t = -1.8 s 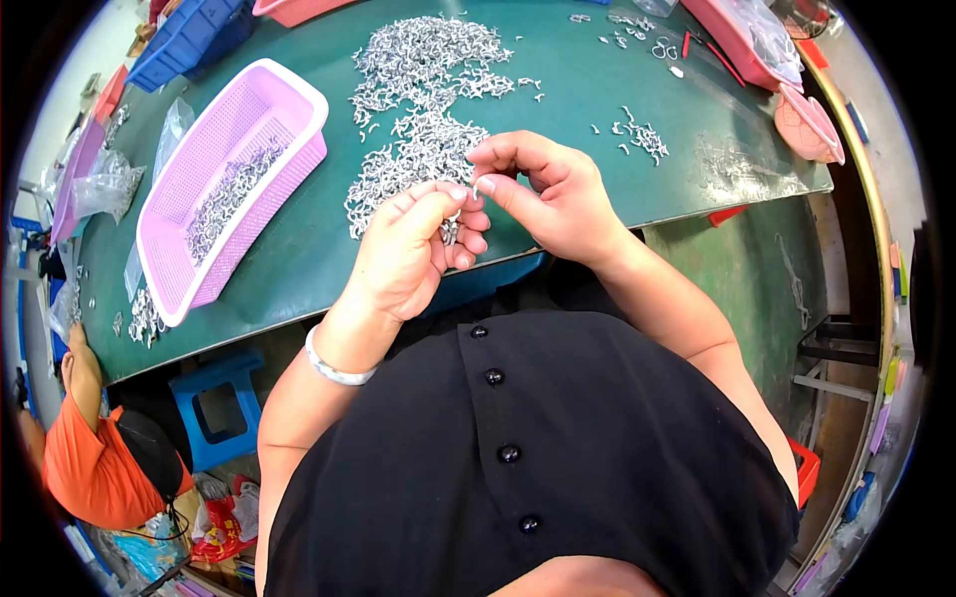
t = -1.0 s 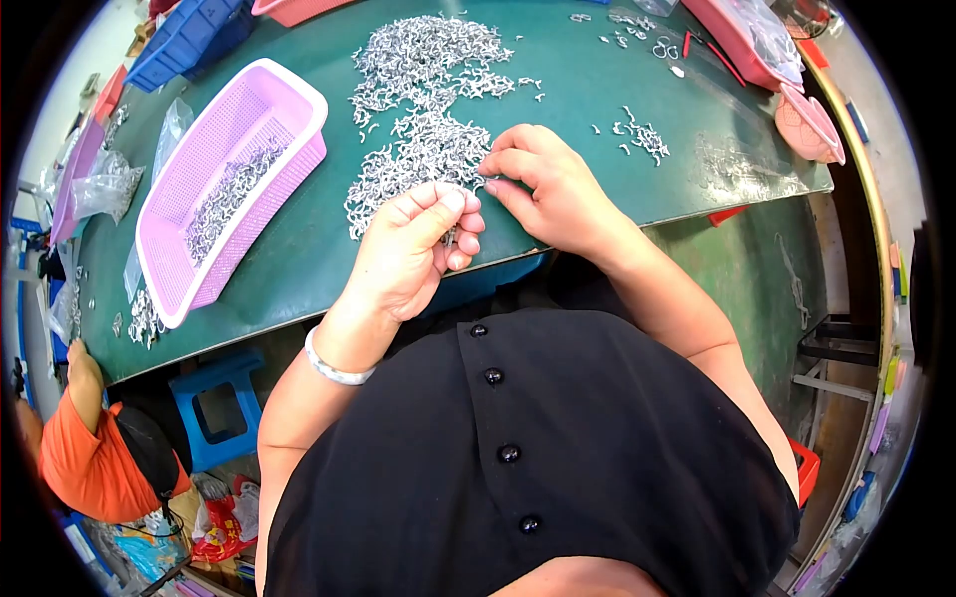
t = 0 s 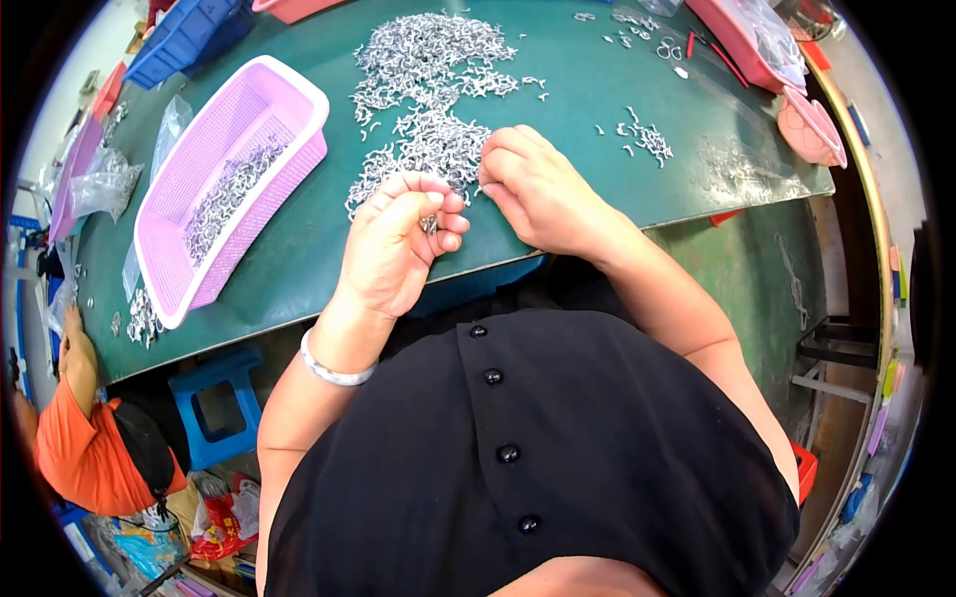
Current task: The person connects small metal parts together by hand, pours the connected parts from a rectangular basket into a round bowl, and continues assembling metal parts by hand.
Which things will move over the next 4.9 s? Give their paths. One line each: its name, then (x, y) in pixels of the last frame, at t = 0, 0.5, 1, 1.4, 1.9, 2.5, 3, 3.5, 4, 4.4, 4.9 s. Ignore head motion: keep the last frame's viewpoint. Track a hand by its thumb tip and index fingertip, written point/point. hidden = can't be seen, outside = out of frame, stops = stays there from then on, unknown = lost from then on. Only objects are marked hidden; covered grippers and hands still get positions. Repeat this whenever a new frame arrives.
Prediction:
handful of small silver metal parts: (429, 224) (447, 232) (443, 232) (445, 230) (338, 189) (194, 206) hidden hidden hidden hidden hidden
small curved silver metal part: hidden hidden (485, 188) (473, 192) (591, 132) (620, 139) (623, 139) (624, 140) (568, 148) (516, 184) (497, 183)
left hand: (432, 192)/(442, 188) (458, 185)/(469, 197) (453, 187)/(464, 198) (455, 184)/(465, 196) (334, 146)/(357, 142) (189, 177)/(201, 166) (209, 174)/(215, 166) (592, 373)/(611, 328) (656, 466)/(675, 443) (493, 180)/(495, 175) (479, 175)/(488, 187)
right hand: (492, 185)/(492, 180) (489, 192)/(490, 167) (504, 185)/(503, 171) (493, 195)/(489, 182) (603, 140)/(605, 136) (632, 149)/(633, 144) (633, 149)/(635, 145) (633, 146)/(636, 145) (580, 158)/(583, 153) (535, 187)/(527, 185) (518, 186)/(508, 185)

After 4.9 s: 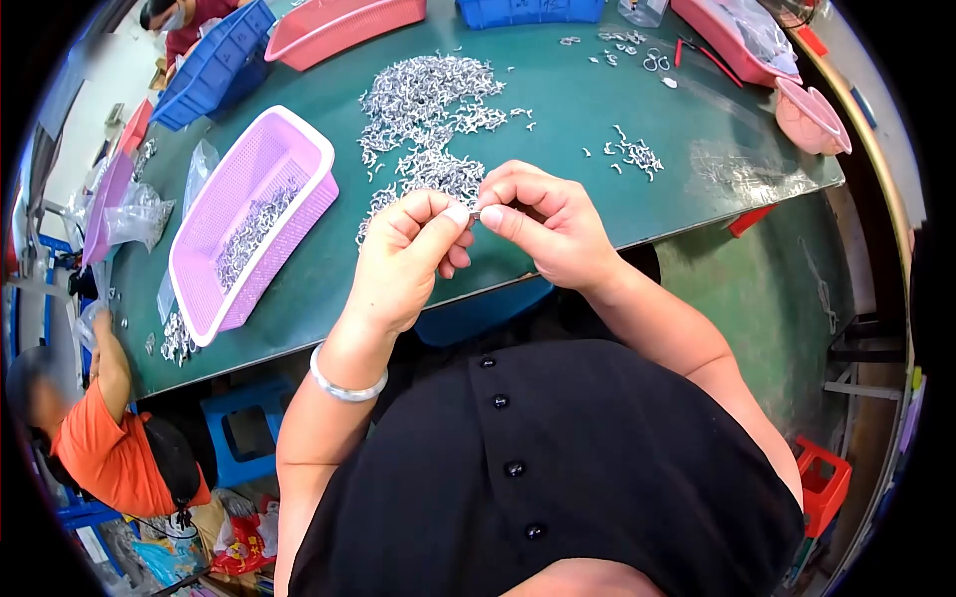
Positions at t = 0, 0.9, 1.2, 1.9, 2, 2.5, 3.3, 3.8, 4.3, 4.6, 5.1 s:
left hand: (456, 208)/(467, 218) (463, 216)/(470, 220) (460, 214)/(467, 217) (464, 213)/(468, 218) (466, 214)/(470, 219) (464, 217)/(465, 217) (473, 225)/(471, 226) (465, 223)/(481, 231) (470, 225)/(475, 219) (472, 230)/(472, 220) (430, 221)/(432, 224)

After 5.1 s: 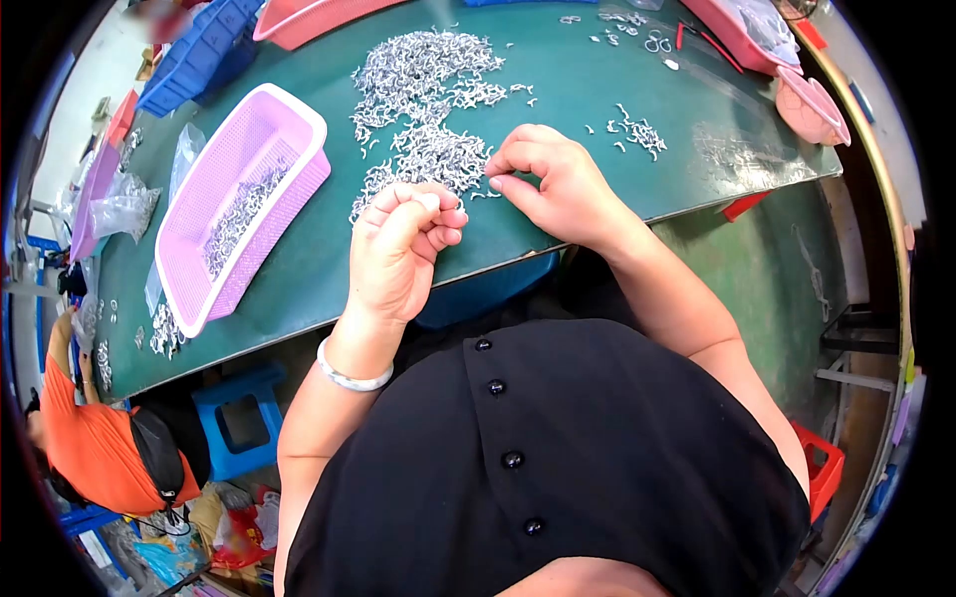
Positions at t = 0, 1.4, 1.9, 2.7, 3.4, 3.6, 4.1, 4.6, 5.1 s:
handful of small silver metal parts: hidden hidden (431, 224) (437, 227) (430, 223) (430, 225) (451, 228) (431, 224) (434, 219)
left hand: (430, 196)/(433, 199) (428, 201)/(441, 197) (421, 208)/(440, 198) (424, 209)/(446, 204) (419, 208)/(435, 203) (420, 209)/(436, 205) (446, 210)/(460, 202) (431, 193)/(438, 198) (428, 196)/(446, 191)
right hand: (500, 182)/(497, 176) (492, 188)/(490, 181) (486, 192)/(487, 189) (497, 182)/(481, 173) (494, 201)/(499, 200) (498, 197)/(501, 195) (494, 191)/(498, 195) (495, 190)/(495, 188) (493, 191)/(491, 188)

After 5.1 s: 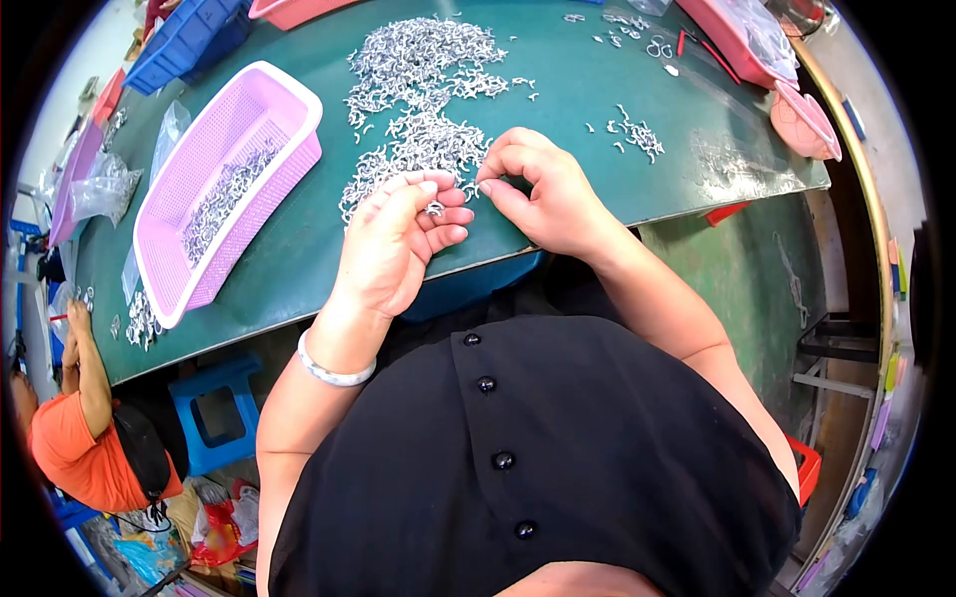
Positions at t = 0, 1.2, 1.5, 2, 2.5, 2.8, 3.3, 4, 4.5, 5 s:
handful of small silver metal parts: (433, 209) (439, 217) (441, 219) (438, 218) (415, 213) (417, 218) (433, 226) (428, 217) (416, 215) (415, 221)
left hand: (428, 185)/(447, 181) (443, 183)/(455, 185) (447, 183)/(458, 182) (436, 179)/(449, 186) (415, 185)/(424, 182) (423, 181)/(434, 180) (442, 178)/(447, 188) (427, 184)/(438, 185) stops
right hand: (495, 183)/(493, 180) (486, 182)/(479, 163) (486, 183)/(478, 161) (492, 182)/(485, 173) (482, 186)/(483, 183) stops

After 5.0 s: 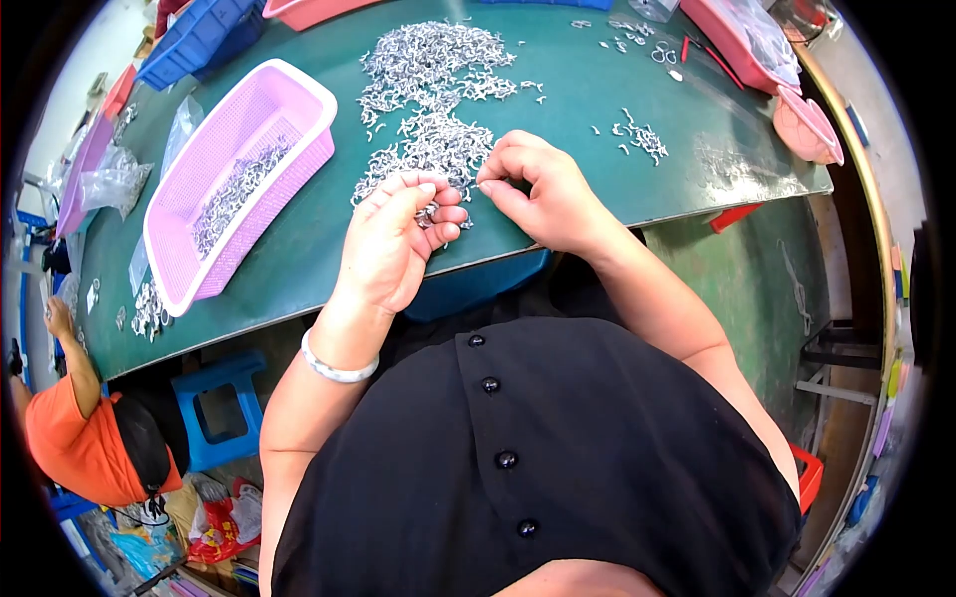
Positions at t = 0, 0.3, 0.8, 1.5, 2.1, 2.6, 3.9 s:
handful of small silver metal parts: (426, 215) (443, 223) (409, 210) (421, 224) (429, 224) (409, 221) (420, 234)
small curved silver metal part: hidden hidden (459, 220) (478, 186) (606, 69) (670, 60) hidden
left hand: (427, 186)/(443, 183) (445, 186)/(463, 186) (402, 186)/(416, 179) (427, 192)/(440, 187) (433, 187)/(448, 193) (401, 186)/(420, 190) (426, 197)/(442, 202)
right hand: (491, 188)/(491, 183) (487, 193)/(487, 186) (480, 219)/(477, 213) (491, 186)/(485, 186) (617, 73)/(617, 70) (672, 62)/(667, 57) (489, 204)/(488, 198)

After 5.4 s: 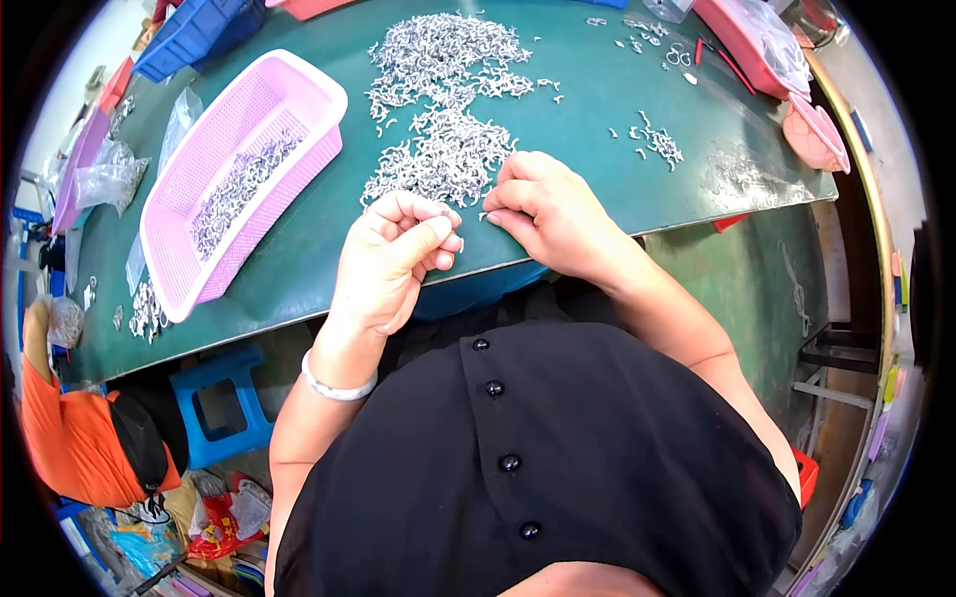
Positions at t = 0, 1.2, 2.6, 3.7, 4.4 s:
handful of small silver metal parts: hidden hidden (425, 255) (435, 242) (444, 245)
left hand: (442, 220)/(438, 212) (428, 204)/(432, 211) (424, 216)/(434, 225) (444, 205)/(456, 206) (449, 197)/(462, 208)
right hand: (498, 217)/(499, 211) (473, 225)/(478, 220) (496, 211)/(490, 202) (484, 195)/(485, 189) (484, 212)/(483, 197)

